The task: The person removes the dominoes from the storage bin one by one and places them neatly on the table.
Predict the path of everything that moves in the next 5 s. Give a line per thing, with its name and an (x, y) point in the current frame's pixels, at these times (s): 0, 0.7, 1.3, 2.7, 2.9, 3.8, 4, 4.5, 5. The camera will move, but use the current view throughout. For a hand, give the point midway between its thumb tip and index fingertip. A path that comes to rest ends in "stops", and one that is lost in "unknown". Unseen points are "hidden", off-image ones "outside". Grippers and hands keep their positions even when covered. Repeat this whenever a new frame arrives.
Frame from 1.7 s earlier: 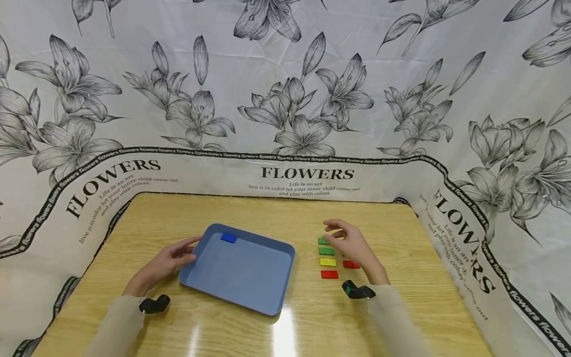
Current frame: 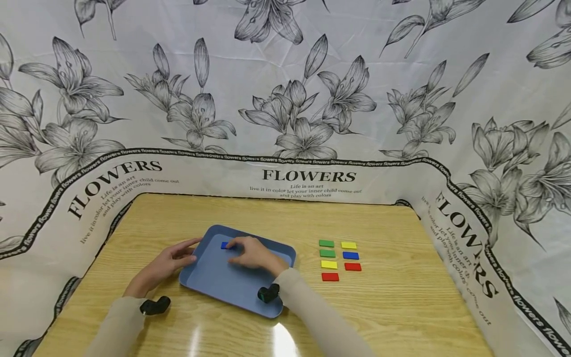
blue domino: (227, 245) (229, 250) (230, 254) (229, 255) (234, 256) (287, 247) (305, 248) (343, 265) (354, 274)
right hand: (237, 253) (241, 250) (241, 251) (240, 254) (244, 255) (297, 246) (315, 248) (351, 263) (362, 272)

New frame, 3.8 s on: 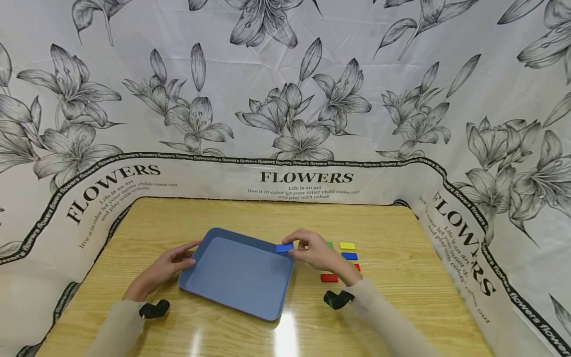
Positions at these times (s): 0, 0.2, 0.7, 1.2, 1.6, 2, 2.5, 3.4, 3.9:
blue domino: (285, 248) (303, 249) (341, 266) (353, 275) (355, 278) stops
right hand: (295, 248) (313, 249) (349, 264) (361, 273) (364, 276) stops

